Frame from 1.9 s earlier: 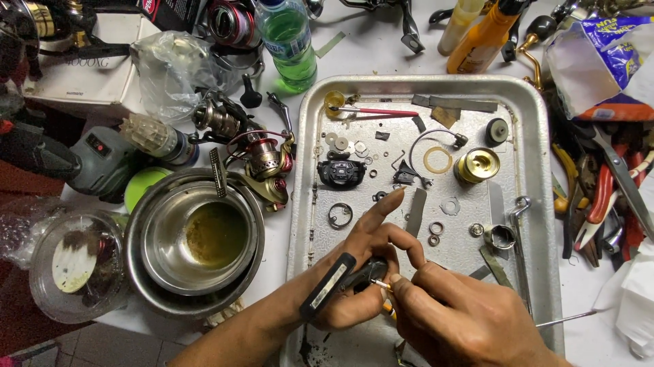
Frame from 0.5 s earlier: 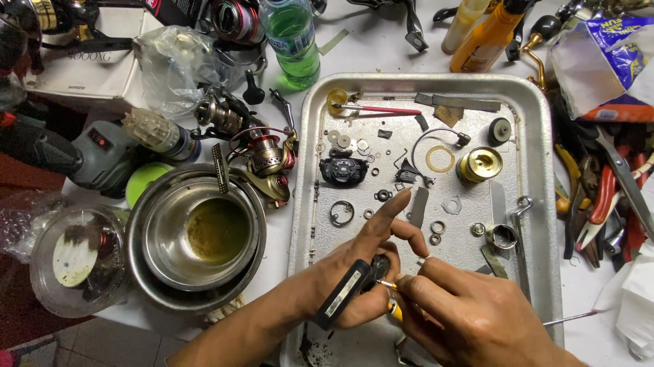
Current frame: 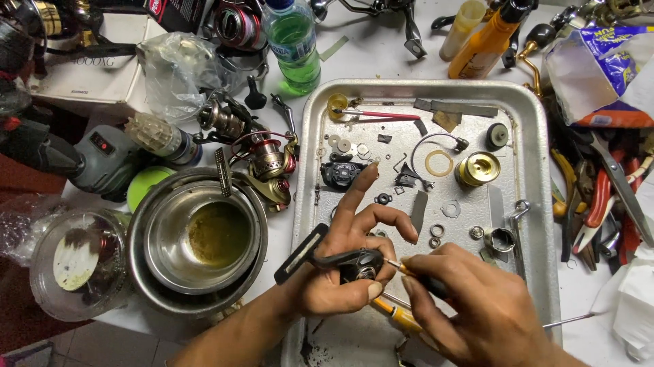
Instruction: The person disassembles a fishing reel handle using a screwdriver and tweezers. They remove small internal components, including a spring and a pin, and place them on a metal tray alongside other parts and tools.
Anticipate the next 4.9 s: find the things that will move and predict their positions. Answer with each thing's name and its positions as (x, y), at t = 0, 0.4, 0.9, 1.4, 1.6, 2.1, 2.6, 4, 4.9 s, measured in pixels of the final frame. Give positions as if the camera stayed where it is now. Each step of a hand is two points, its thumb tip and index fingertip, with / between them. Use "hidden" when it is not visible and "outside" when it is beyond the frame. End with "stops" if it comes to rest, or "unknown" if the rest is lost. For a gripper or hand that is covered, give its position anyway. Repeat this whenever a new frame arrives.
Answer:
black fishing reel body: (353, 265) (344, 262) (344, 258) (345, 243) (344, 241) (338, 245) (340, 252) (339, 269) (350, 274)
small black and orange screwdriver: (429, 282) (425, 260) (444, 251) (420, 273) (413, 279) (399, 291) (409, 314) stops
long thin screwdriver with clear yellow handle: (552, 324) (552, 324) (552, 324) (552, 324) (552, 324) (552, 324) (552, 324) (435, 290) (441, 316)
left hand: (380, 287)/(376, 168) (360, 282)/(371, 162) (355, 278)/(377, 164) (362, 210)/(372, 222) (356, 207)/(365, 219) (349, 212)/(358, 205) (346, 214)/(367, 220) (332, 245)/(385, 218) (370, 302)/(394, 198)
right hand: (406, 284)/(407, 269) (431, 267)/(416, 242) (443, 258)/(441, 241) (430, 250)/(425, 237) (413, 280)/(414, 272) (422, 308)/(446, 311) (514, 259)/(524, 250) (469, 290)/(453, 276) (454, 324)/(420, 289)

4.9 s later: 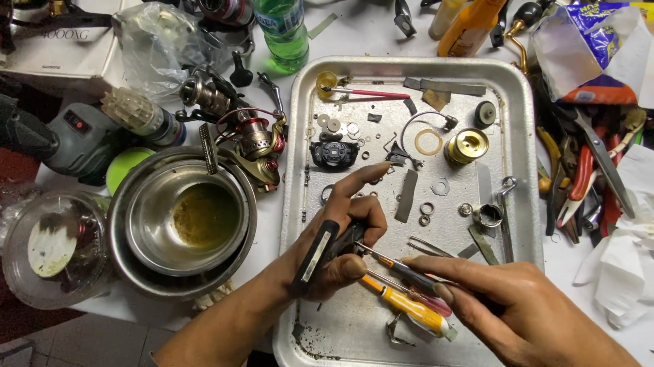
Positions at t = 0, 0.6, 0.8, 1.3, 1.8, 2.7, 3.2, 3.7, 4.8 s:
black fishing reel body: (342, 243) (344, 252) (345, 251) (347, 253) (346, 251) (345, 259) (345, 263) (338, 261) (345, 259)
long thin screwdriver with clear yellow handle: (434, 279) (414, 278) (417, 278) (416, 279) (445, 292) (414, 272) (436, 274) (471, 296) (436, 278)
left hand: (363, 266)/(385, 168) (342, 269)/(382, 179) (349, 272)/(386, 184) (354, 271)/(389, 186) (352, 271)/(388, 187) (375, 268)/(382, 214) (375, 265)/(376, 231) (391, 254)/(374, 258) (356, 271)/(387, 225)
right hand: (445, 294)/(411, 263) (438, 320)/(398, 265) (439, 316)/(396, 266) (453, 314)/(400, 265) (469, 287)/(399, 259) (434, 300)/(391, 259) (432, 265)/(392, 240) (445, 313)/(402, 265) (445, 292)/(405, 259)

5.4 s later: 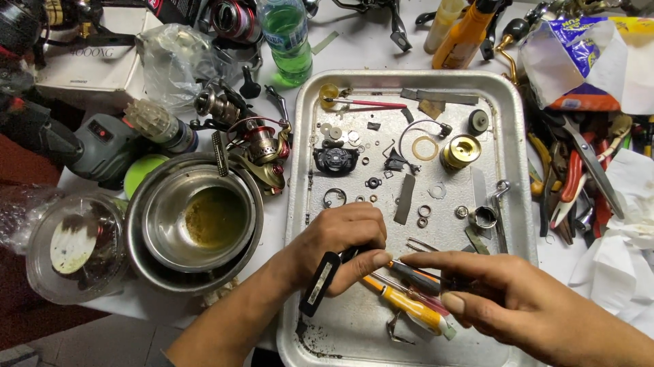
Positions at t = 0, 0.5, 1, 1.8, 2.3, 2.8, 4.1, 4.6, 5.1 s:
black fishing reel body: (342, 259) (339, 255) (342, 257) (339, 254) (341, 260) (334, 247) (328, 232) (337, 228) (329, 231)
long thin screwdriver with clear yellow handle: (460, 283) (424, 276) (437, 280) (421, 276) (434, 279) (424, 273) (454, 267) (450, 265) (452, 257)
left hand: (390, 253)/(374, 256) (355, 262)/(372, 233) (388, 258)/(374, 251) (383, 264)/(385, 217) (389, 256)/(369, 256) (380, 257)/(364, 221) (385, 243)/(370, 243) (393, 251)/(376, 233) (386, 239)/(365, 239)
right hand: (439, 299)/(401, 265) (432, 292)/(394, 256) (442, 276)/(396, 256) (427, 289)/(401, 256) (431, 291)/(411, 246) (437, 284)/(406, 255) (444, 281)/(420, 240) (452, 272)/(415, 244) (461, 247)/(430, 248)

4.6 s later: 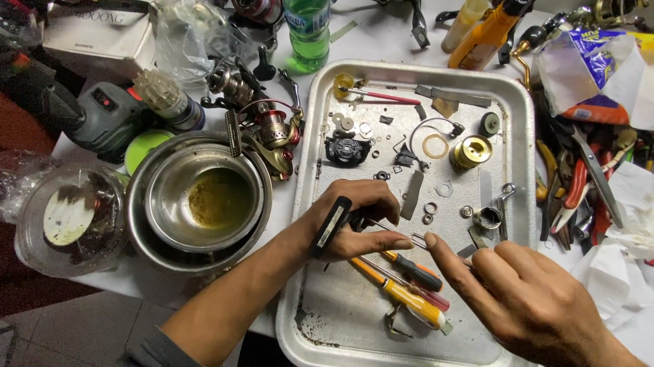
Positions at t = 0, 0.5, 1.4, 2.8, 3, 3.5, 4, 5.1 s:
black fishing reel body: (353, 220) (346, 222) (349, 220) (346, 226) (350, 225) (350, 228) (346, 208) (342, 212)
long thin screwdriver with clear yellow handle: (465, 263) (463, 257) (461, 256) (457, 253) (460, 257) (457, 252) (475, 228) (469, 296)
left hand: (408, 246)/(391, 228) (404, 233)/(381, 232) (406, 235)/(390, 229) (402, 231)/(383, 231) (408, 244)/(385, 228) (401, 232)/(388, 231) (377, 218)/(389, 204) (357, 194)/(376, 177)
right hand: (466, 270)/(431, 241) (474, 247)/(441, 247) (457, 262)/(442, 246) (469, 249)/(437, 247) (457, 265)/(440, 243) (466, 255)/(448, 240) (486, 228)/(470, 227) (405, 240)/(407, 230)

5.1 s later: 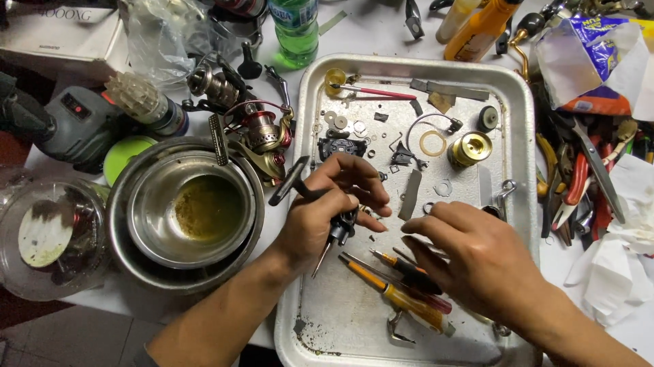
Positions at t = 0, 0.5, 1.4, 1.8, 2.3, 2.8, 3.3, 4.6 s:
black fishing reel body: (338, 219) (334, 212) (356, 243) (363, 250) (366, 254) (363, 254) (357, 247) (354, 253)
small black and orange screwdriver: (411, 272) (411, 272) (411, 272) (411, 272) (411, 272) (411, 272) (411, 272) (464, 266)
left hand: (354, 200)/(374, 181) (366, 194)/(374, 186) (416, 249)/(426, 250) (421, 258)/(424, 259) (424, 260)/(431, 267) (420, 259)/(422, 265) (409, 239)/(412, 254) (411, 251)/(415, 261)
right hand: (405, 244)/(407, 233) (384, 244)/(389, 241) (441, 241)/(431, 245) (430, 250)/(434, 255) (432, 250)/(433, 263) (434, 245)/(437, 261) (433, 253)/(453, 245) (467, 285)/(437, 247)

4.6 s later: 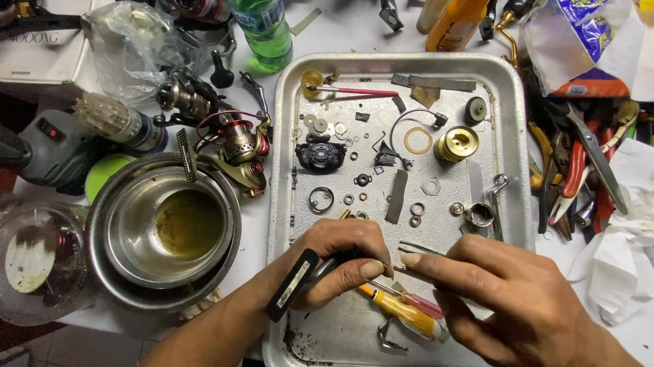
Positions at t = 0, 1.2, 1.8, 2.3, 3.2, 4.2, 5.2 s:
black fishing reel body: (322, 269) (311, 280) (315, 279) (312, 283) (318, 278) (319, 271) (329, 273)
small black and orange screwdriver: (434, 280) (442, 295) (441, 303) (431, 303) (430, 304) (430, 291) (422, 288)
left hand: (378, 266)/(387, 274) (374, 277)/(395, 281) (375, 283)/(390, 281) (368, 287)/(391, 290) (370, 278)/(394, 283) (368, 257)/(379, 276) (380, 266)/(389, 289)
right hand: (445, 296)/(411, 257) (423, 296)/(409, 262) (419, 310)/(398, 272) (414, 318)/(392, 278) (415, 312)/(395, 279) (416, 297)/(401, 265) (412, 280)/(395, 258)

